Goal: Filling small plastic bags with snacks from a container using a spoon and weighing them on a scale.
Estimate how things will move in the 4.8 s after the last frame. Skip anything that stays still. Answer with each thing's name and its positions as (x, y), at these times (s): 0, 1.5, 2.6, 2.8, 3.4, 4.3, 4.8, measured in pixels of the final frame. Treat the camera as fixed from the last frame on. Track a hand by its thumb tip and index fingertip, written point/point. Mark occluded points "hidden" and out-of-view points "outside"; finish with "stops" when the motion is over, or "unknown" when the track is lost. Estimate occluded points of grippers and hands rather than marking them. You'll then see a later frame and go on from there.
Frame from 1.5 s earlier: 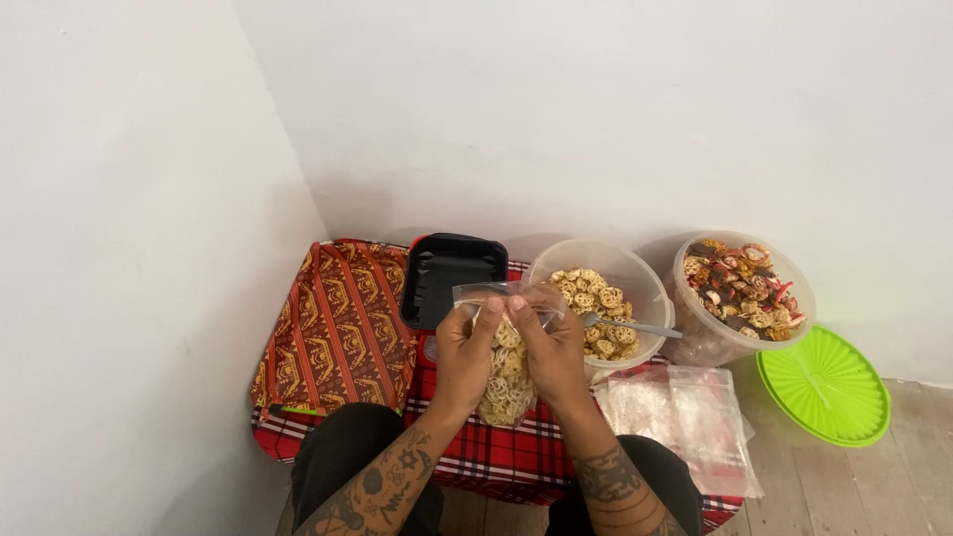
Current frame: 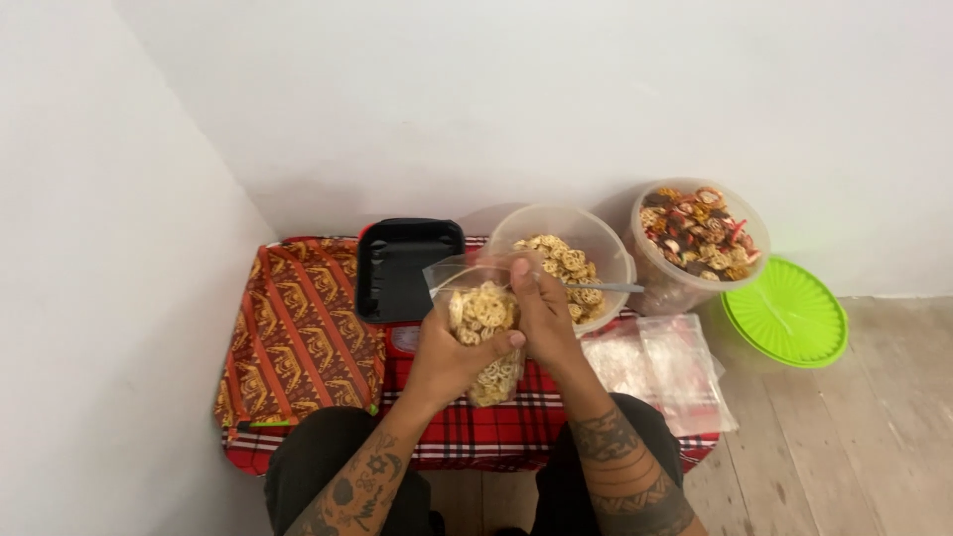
small clear plastic bag of snacks: (484, 328) (463, 313) (467, 324) (479, 339) (476, 367) (481, 338) (461, 310)
metal spoon: (593, 286) (548, 249) (556, 255) (573, 255) (572, 272) (597, 235) (562, 273)
round lattice cracker: hidden hidden (504, 255) (520, 251) (510, 292) hidden hidden
left hand: (524, 338)/(490, 288) (506, 309)/(467, 275) (515, 328)/(478, 290) (523, 345)/(493, 304) (516, 371)/(496, 350) (515, 352)/(487, 304) (491, 321)/(470, 284)
right hand: (516, 257)/(485, 265) (557, 243)/(561, 235) (609, 248)/(601, 244) (631, 248)/(619, 244) (629, 250)/(614, 249) (696, 245)/(674, 234) (582, 268)/(575, 263)

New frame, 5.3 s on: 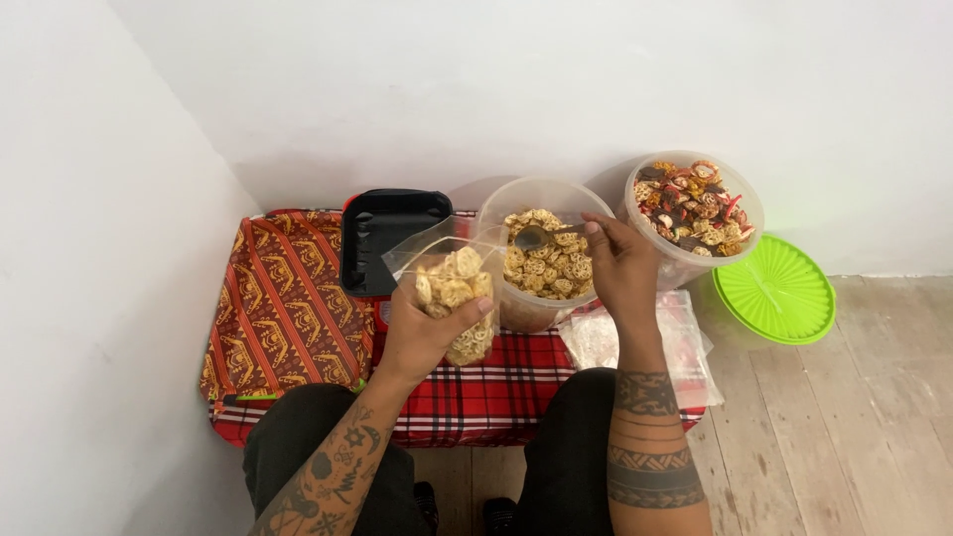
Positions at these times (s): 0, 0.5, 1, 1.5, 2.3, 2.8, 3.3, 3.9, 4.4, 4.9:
small clear plastic bag of snacks: (453, 292) (448, 292) (456, 294) (454, 311) (436, 364) (441, 362) (421, 346) (436, 314) stops
metal spoon: (557, 231) (520, 230) (520, 225) (521, 240) (572, 230) (531, 227) (539, 232) (524, 247) (513, 237) (536, 225)
left hand: (489, 310)/(467, 267) (481, 306)/(457, 265) (487, 305)/(461, 269) (487, 327)/(459, 279) (471, 377)/(446, 335) (472, 371)/(447, 332) (455, 358)/(422, 322) (479, 326)/(442, 291) (482, 334)/(448, 293) (473, 334)/(445, 293)
right hand: (593, 226)/(582, 214) (528, 222)/(523, 215) (524, 226)/(518, 218) (535, 240)/(530, 234) (620, 222)/(611, 211) (533, 231)/(531, 217) (552, 234)/(548, 219) (528, 255)/(526, 244) (515, 222)/(522, 230) (558, 215)/(555, 220)

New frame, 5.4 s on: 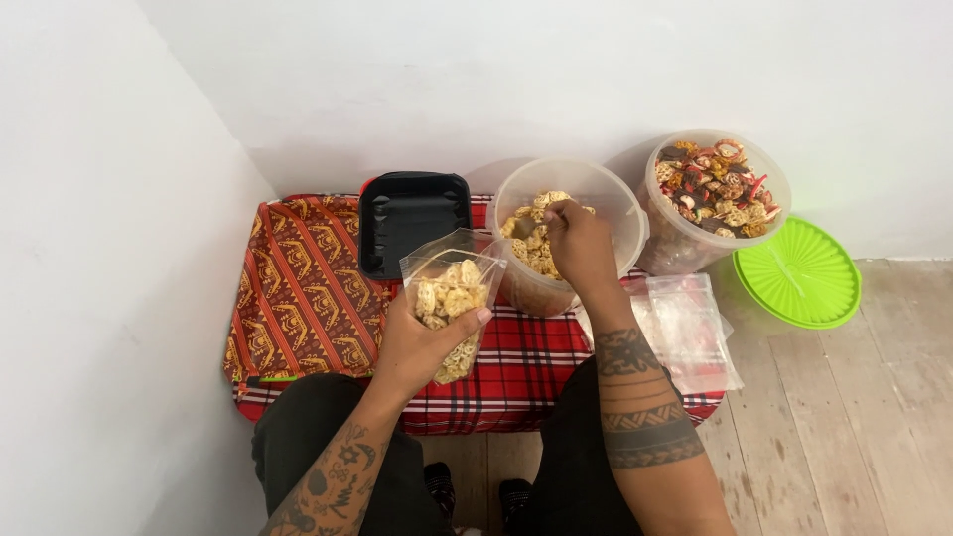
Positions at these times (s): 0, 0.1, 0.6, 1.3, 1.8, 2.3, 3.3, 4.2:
small clear plastic bag of snacks: (453, 305) (454, 305) (470, 330) (478, 335) (477, 320) (473, 320) (481, 316) (420, 309)
metal spoon: (538, 222) (536, 226) (567, 214) (560, 238) (544, 236) (593, 201) (589, 251) (582, 258)
round lattice cracker: hidden hidden (513, 211) (494, 264) (477, 273) hidden hidden hidden
left hand: (492, 321)/(461, 281) (493, 320)/(462, 281) (504, 328)/(483, 303) (512, 334)/(494, 307) (513, 327)/(489, 292) (519, 326)/(485, 280) (522, 322)/(487, 275) (447, 311)/(427, 276)
right hand: (549, 216)/(548, 218) (545, 224)/(541, 225) (617, 201)/(597, 203) (619, 200)/(599, 214) (611, 216)/(582, 219) (667, 201)/(643, 198) (626, 238)/(631, 242) (602, 253)/(587, 259)

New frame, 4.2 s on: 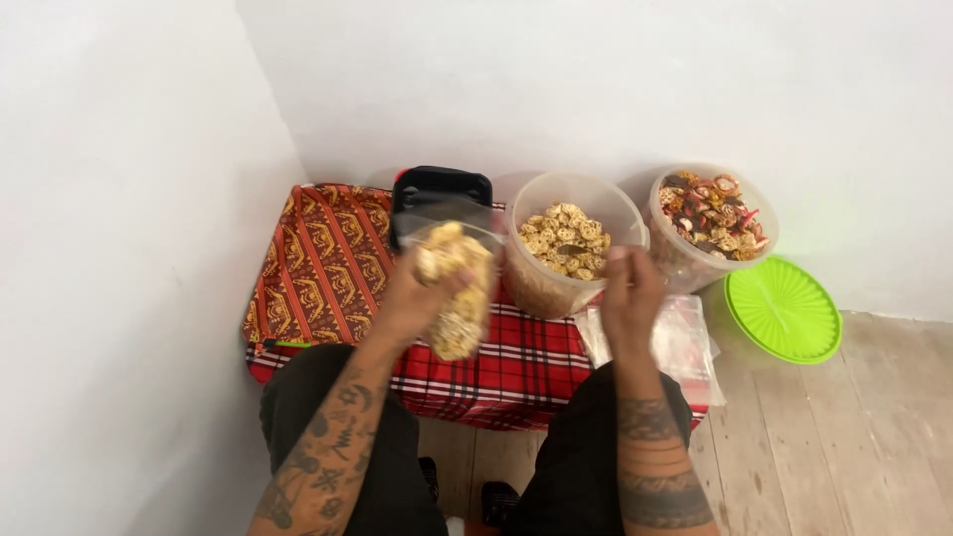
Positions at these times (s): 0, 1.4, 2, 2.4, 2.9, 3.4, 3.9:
small clear plastic bag of snacks: (453, 283) (497, 330) (502, 335) stops
left hand: (478, 284)/(459, 257) (513, 328)/(502, 292) (506, 325)/(503, 311) (513, 330)/(513, 311) (521, 327)/(517, 321) (509, 320)/(512, 316) (503, 323)/(512, 319)
right hand: (616, 251)/(602, 257) (515, 315)/(510, 296) (522, 317)/(520, 315) (527, 317)/(527, 319) (530, 320)/(525, 315) (513, 320)/(509, 313) (510, 328)/(508, 320)

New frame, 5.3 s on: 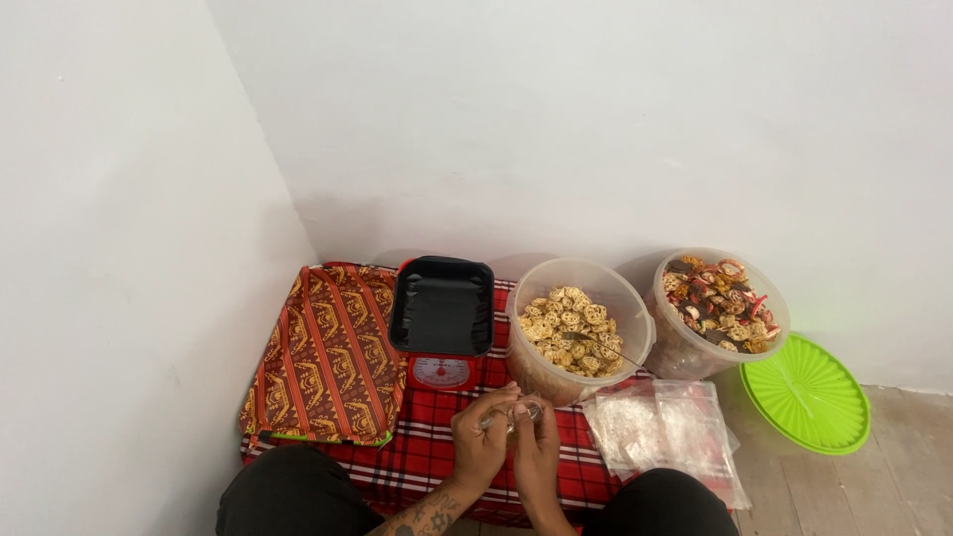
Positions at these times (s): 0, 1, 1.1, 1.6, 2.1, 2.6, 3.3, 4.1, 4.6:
small clear plastic bag of snacks: (512, 421) (513, 443) (511, 436) (493, 435) (511, 428) (533, 429) (522, 433) (504, 411) (516, 417)
left hand: (501, 415)/(515, 397) (538, 426)/(522, 393) (528, 406)/(510, 388) (509, 401)/(501, 408) (514, 391)/(522, 385) (512, 400)/(523, 386) (528, 406)/(527, 371) (480, 381)/(481, 347) (488, 384)/(494, 372)
right hand: (521, 411)/(511, 405) (560, 396)/(535, 391) (550, 379)/(522, 388) (526, 377)/(510, 404) (549, 370)/(527, 388) (573, 362)/(551, 380) (559, 365)/(539, 387) (518, 379)/(504, 363) (535, 372)/(513, 374)

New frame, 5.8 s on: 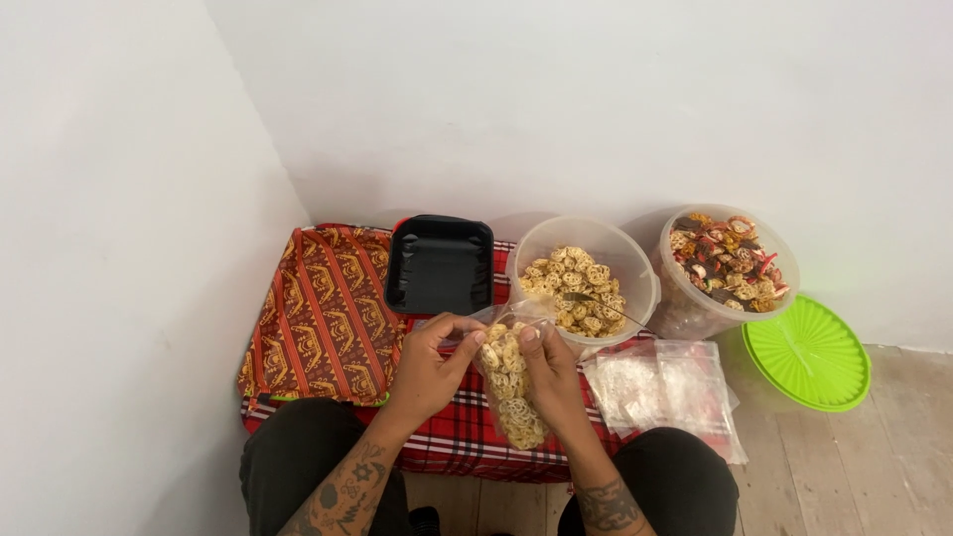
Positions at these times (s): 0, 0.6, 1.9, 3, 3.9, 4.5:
small clear plastic bag of snacks: (511, 375) (504, 381) (487, 372) (493, 380) (486, 380) (485, 383)
left hand: (482, 335)/(488, 332) (508, 352)/(505, 319) (510, 362)/(491, 310) (520, 376)/(511, 319) (515, 352)/(507, 335) (509, 349)/(504, 342)
right hand: (525, 332)/(504, 333) (520, 339)/(499, 343) (530, 332)/(524, 326) (533, 334)/(525, 342) (517, 337)/(513, 344) (513, 344)/(507, 345)

